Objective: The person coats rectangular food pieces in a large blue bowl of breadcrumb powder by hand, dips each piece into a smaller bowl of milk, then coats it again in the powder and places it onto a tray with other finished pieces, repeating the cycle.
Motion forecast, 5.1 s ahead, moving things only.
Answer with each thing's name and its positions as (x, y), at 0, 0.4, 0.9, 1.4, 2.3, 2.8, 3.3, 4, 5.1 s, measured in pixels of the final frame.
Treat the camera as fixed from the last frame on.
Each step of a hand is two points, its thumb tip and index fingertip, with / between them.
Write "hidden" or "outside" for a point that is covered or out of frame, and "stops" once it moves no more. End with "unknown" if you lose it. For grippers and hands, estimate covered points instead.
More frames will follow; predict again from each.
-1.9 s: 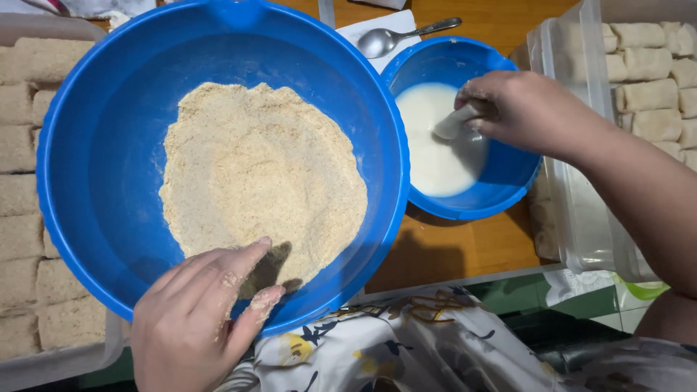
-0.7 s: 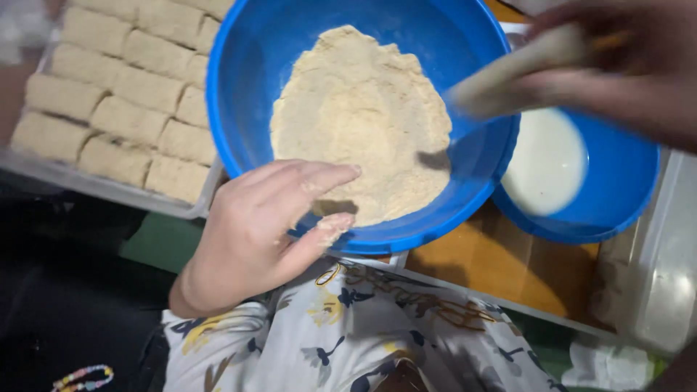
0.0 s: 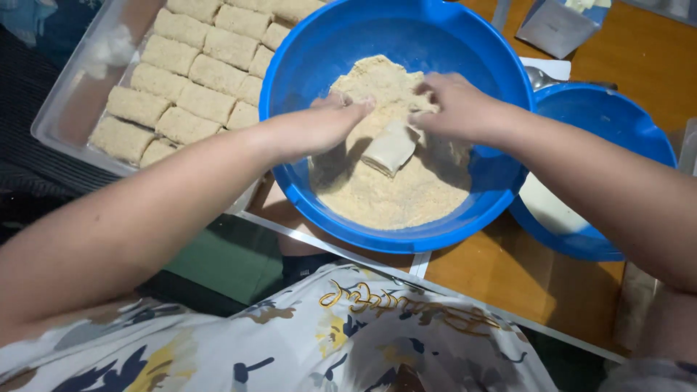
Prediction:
rectangular folded pastry roll: (390, 148) (390, 148) (390, 148) (390, 148) (390, 148) hidden hidden hidden (382, 133)
left hand: (375, 101)/(357, 98) (359, 184)/(357, 109) (347, 188)/(342, 144) (394, 121)/(384, 103) (347, 208)/(333, 188) (408, 158)/(396, 139) (391, 180)/(391, 128) (402, 222)/(398, 152) (402, 141)/(379, 110)
right hand: (411, 129)/(416, 96) (408, 201)/(424, 124) (427, 187)/(423, 163) (413, 112)/(406, 92) (429, 195)/(428, 173) (415, 139)/(409, 118) (423, 166)/(410, 138) (423, 171)/(409, 137) (434, 154)/(428, 129)

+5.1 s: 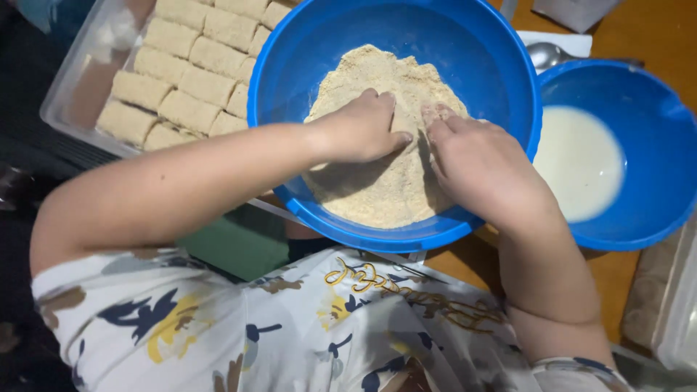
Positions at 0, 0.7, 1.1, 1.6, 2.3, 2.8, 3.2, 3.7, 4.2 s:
rectangular folded pastry roll: (390, 128) (409, 95) (399, 115) (400, 130) (400, 124) (400, 120) (375, 136) (377, 135) (397, 124)
left hand: (408, 136)/(387, 105) (414, 127)/(402, 77) (391, 133)/(395, 111) (395, 147)/(394, 124) (392, 138)/(395, 117) (384, 124)/(393, 106) (358, 110)/(387, 92) (344, 142)/(378, 114) (392, 147)/(420, 112)
right hand: (438, 149)/(433, 124) (431, 150)/(434, 112) (432, 148)/(439, 105) (415, 152)/(422, 125) (416, 136)/(419, 117) (418, 132)/(426, 110) (431, 140)/(433, 113) (428, 139)/(433, 114) (431, 139)/(442, 118)

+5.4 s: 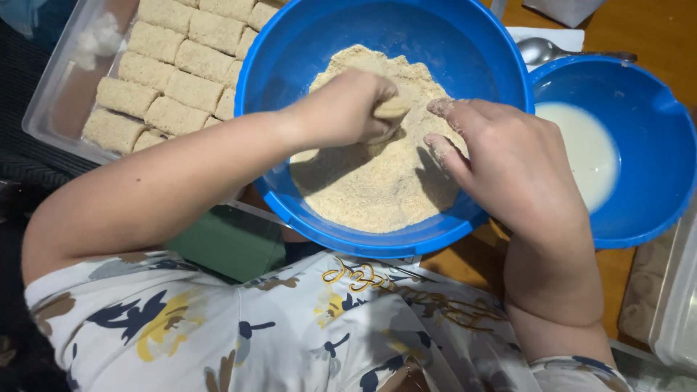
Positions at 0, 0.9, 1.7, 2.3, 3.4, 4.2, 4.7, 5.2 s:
rectangular folded pastry roll: (388, 113) (373, 129) (362, 141) (377, 120) (378, 113) (393, 106) (399, 120) (401, 109)
left hand: (389, 129)/(392, 113) (349, 104)/(358, 90) (353, 156)/(363, 113) (367, 128)/(369, 97) (372, 126)/(372, 96) (396, 124)/(397, 85) (389, 126)/(391, 111) (393, 131)/(382, 101)
right hand: (431, 139)/(438, 112) (434, 139)/(440, 111) (433, 141)/(439, 112) (432, 144)/(440, 113) (430, 145)/(438, 114) (432, 141)/(439, 111) (410, 144)/(412, 75) (397, 134)/(394, 101)

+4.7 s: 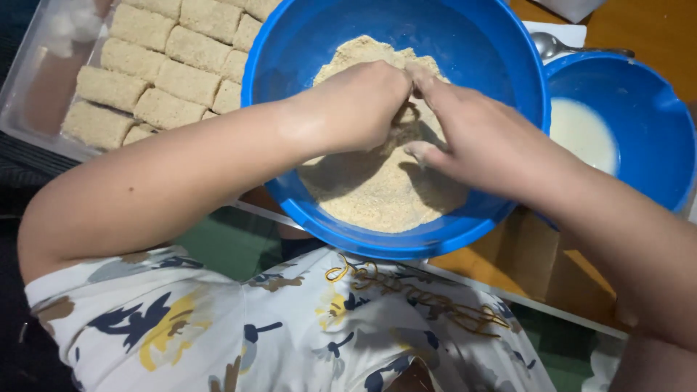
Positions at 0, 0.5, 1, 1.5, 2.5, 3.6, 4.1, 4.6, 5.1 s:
left hand: (390, 124)/(393, 108) (394, 129)/(383, 98) (388, 149)/(388, 94) (375, 112)/(355, 92) (394, 122)/(388, 74) (395, 115)/(396, 80) (387, 135)/(389, 95) (381, 99)/(385, 58) (389, 128)/(386, 74)
right hand: (414, 143)/(416, 72) (400, 133)/(396, 98) (404, 130)/(396, 99) (435, 131)/(443, 99) (430, 123)/(420, 82) (419, 131)/(416, 106) (413, 133)/(410, 107) (419, 113)/(409, 88) (404, 144)/(410, 123)

